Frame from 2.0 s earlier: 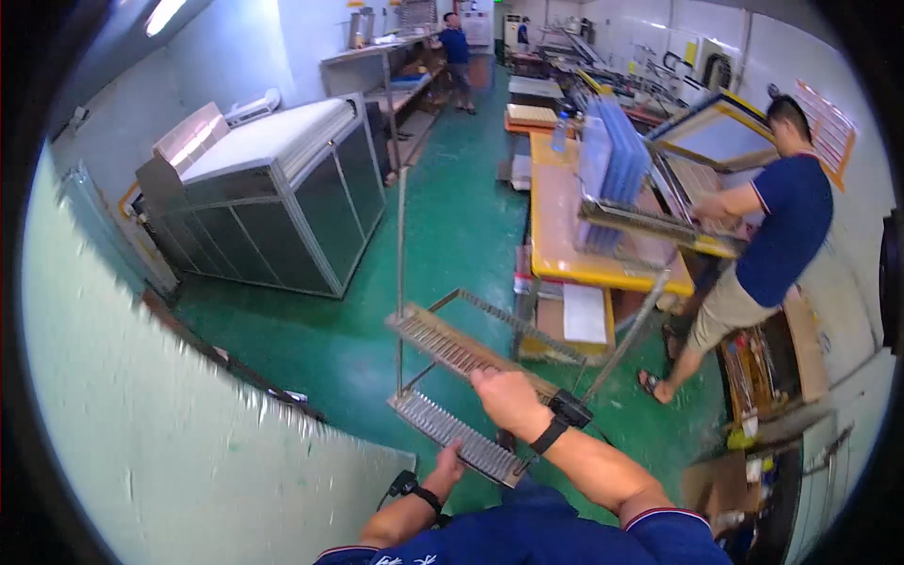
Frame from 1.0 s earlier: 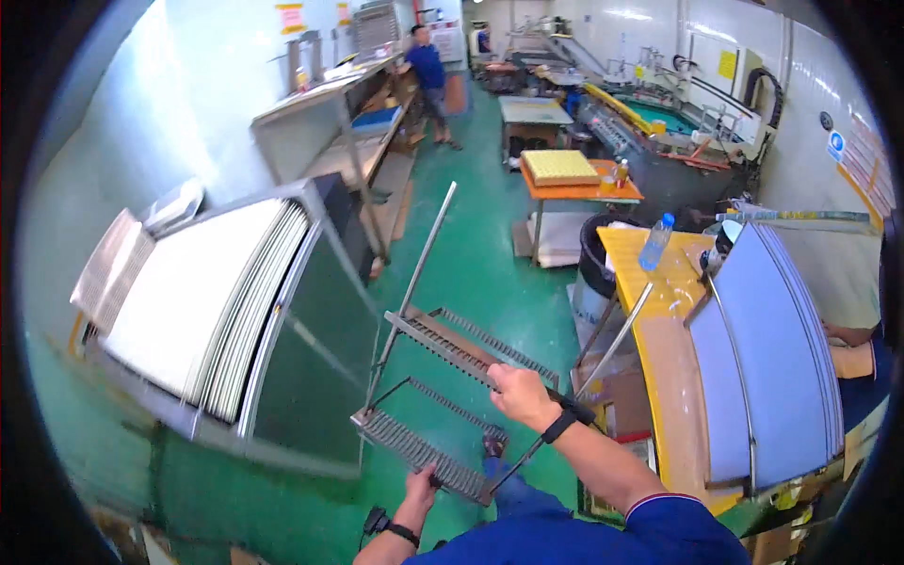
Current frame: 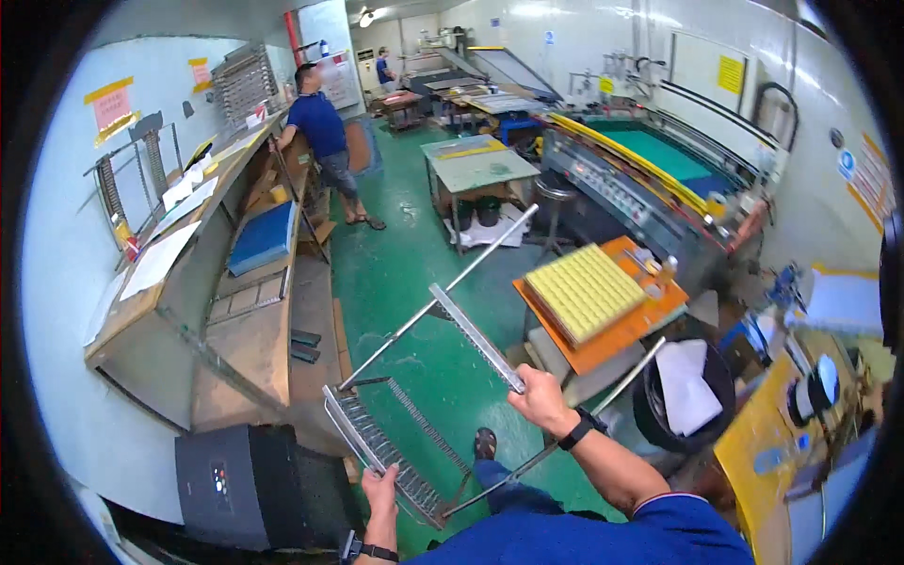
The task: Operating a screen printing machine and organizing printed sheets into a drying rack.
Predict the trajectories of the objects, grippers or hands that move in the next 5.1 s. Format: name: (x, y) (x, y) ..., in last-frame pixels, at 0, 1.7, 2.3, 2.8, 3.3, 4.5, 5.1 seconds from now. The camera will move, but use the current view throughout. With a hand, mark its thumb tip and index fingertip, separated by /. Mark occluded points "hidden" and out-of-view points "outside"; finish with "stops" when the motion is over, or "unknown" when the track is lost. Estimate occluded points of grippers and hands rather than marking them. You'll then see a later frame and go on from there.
slotted metal drying rack: (441, 403) (462, 160) (467, 157) (476, 144) stops
left hand: (395, 465)/(383, 465) (427, 171)/(421, 173) (428, 168)/(423, 172) (477, 156)/(478, 156) (510, 171)/(511, 172) (522, 170)/(522, 172) (520, 167)/(520, 170)
right hand: (512, 392)/(519, 382) (511, 152)/(514, 151) (504, 150)/(505, 145) (518, 152)/(519, 151) (551, 160)/(552, 160) (557, 146)/(558, 145) (556, 153)/(556, 152)

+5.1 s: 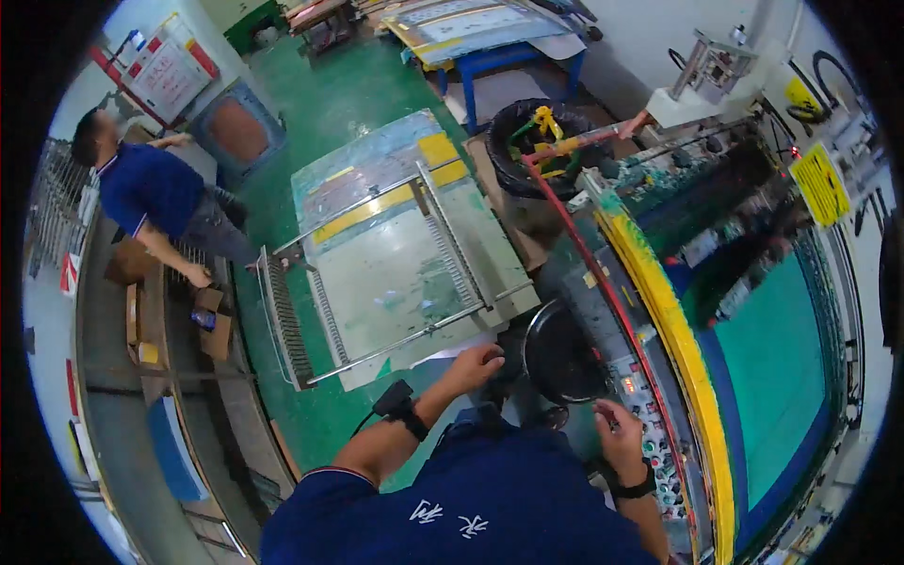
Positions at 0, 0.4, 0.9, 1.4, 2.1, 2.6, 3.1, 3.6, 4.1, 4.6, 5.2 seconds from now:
yellow printed panel: outside outside outside outside outside outside (367, 539) (368, 494) (303, 477) (304, 390) (324, 378)
left hand: (502, 362)/(500, 353) (516, 380)/(518, 371) (580, 476)/(587, 471) (567, 547)/(580, 533) (548, 551)/(555, 541) outside/(490, 553) (341, 510)/(308, 489) (340, 499)/(299, 480) (293, 494)/(244, 457) (287, 435)/(252, 398) (297, 439)/(260, 402)
right hand: (600, 416)/(602, 403) (586, 439)/(591, 424) (533, 564)/(543, 564) outside outside outside (521, 513)/(533, 485) (507, 458)/(510, 425) (527, 445)/(537, 389) (510, 383)/(494, 336) (498, 379)/(478, 332)

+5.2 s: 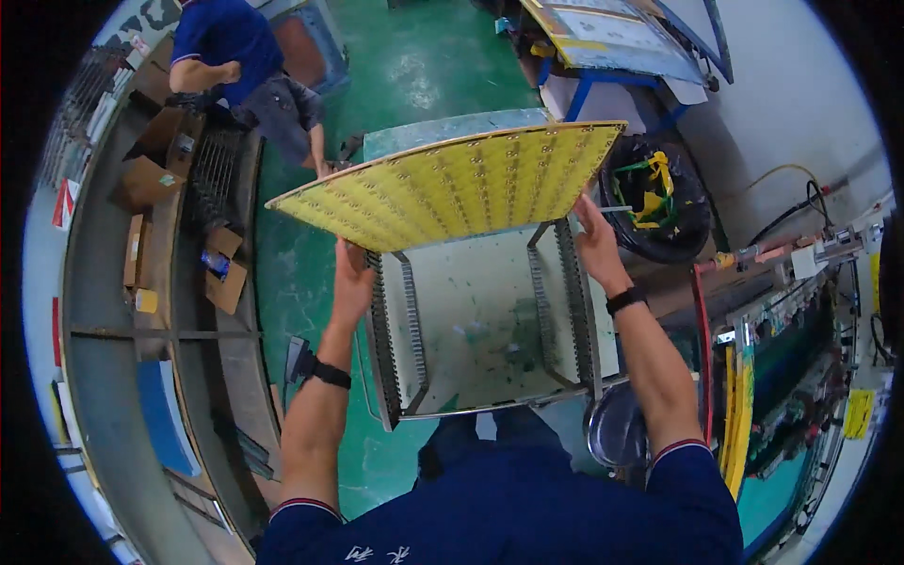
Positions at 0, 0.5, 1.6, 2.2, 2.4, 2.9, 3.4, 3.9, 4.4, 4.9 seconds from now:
slotted metal drying rack: (480, 311) (480, 311) (480, 311) (480, 311) (478, 311) (484, 315) (467, 308) (466, 287) (481, 310) (471, 313)
yellow printed panel: (455, 191) (456, 194) (467, 229) (466, 241) (457, 247) (465, 247) (470, 242) stops
left hand: (368, 275)/(345, 226) (368, 274)/(345, 233) (374, 279)/(358, 244) (385, 309)/(352, 287) (390, 313)/(355, 293) (400, 305)/(370, 286) (403, 299)/(372, 278) (394, 301)/(364, 283) (386, 308)/(356, 290) (381, 304)/(345, 279)
right hand: (584, 240)/(579, 195) (585, 243)/(583, 198) (569, 248)/(580, 209) (546, 172)/(545, 171) (518, 217)/(527, 206) (533, 210)/(535, 203) (531, 199)/(529, 198) (524, 216)/(531, 209) (514, 189)/(520, 192) (574, 277)/(577, 278)

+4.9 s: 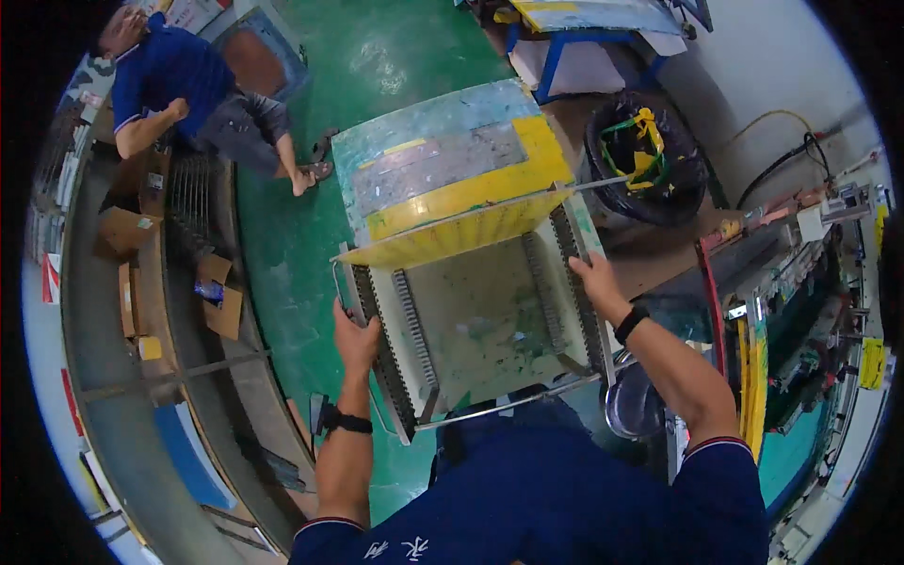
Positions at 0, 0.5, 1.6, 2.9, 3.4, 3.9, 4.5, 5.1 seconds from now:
slotted metal drying rack: (473, 311) (480, 312) (493, 330) stops
yellow printed panel: (459, 232) (457, 226) (476, 229) (463, 159) (514, 292) (518, 386) (521, 383) (520, 377)
left hand: (379, 318)/(337, 298) (373, 276)/(342, 251) (389, 238)/(382, 209) (310, 132)/(301, 133) (403, 421)/(395, 419) (429, 490)/(429, 497) (466, 486)/(468, 490) (484, 467)/(488, 471)
right hand: (575, 260)/(578, 259) (564, 224)/(568, 185) (566, 250)/(584, 218) (557, 250)/(563, 233) (639, 289)/(647, 258) (624, 366)/(631, 341) (615, 357)/(614, 337) (608, 362)/(607, 338)

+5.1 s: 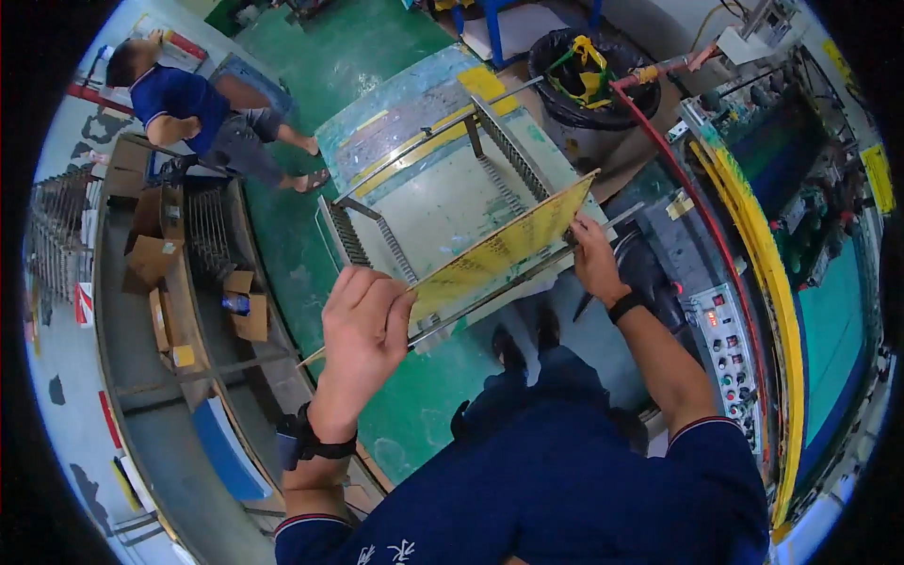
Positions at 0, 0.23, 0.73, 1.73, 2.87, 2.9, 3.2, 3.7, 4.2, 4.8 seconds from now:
slotted metal drying rack: (445, 219) (445, 219) (445, 219) (449, 210) (447, 193) (450, 194) (448, 195) (457, 188) (467, 172) hidden
yellow printed panel: (480, 261) (488, 274) (485, 285) (470, 265) (482, 239) (486, 237) (473, 230) (474, 227) (509, 206) hidden
left hand: (402, 296)/(401, 293) (413, 313)/(413, 311) (400, 292)/(379, 268) (373, 291)/(371, 291) (386, 273)/(378, 274) (389, 269)/(381, 270) (396, 259)/(392, 259) (369, 336)/(370, 334) (412, 428)/(416, 427) (411, 547)/(413, 544)
right hand: (585, 248)/(572, 219) (585, 252)/(574, 221) (554, 284)/(560, 267) (520, 269)/(525, 270) (528, 222)/(522, 226) (531, 221)/(526, 223) (535, 216)/(524, 220) (516, 234)/(520, 236) (526, 273)/(524, 268) (363, 424)/(366, 414)

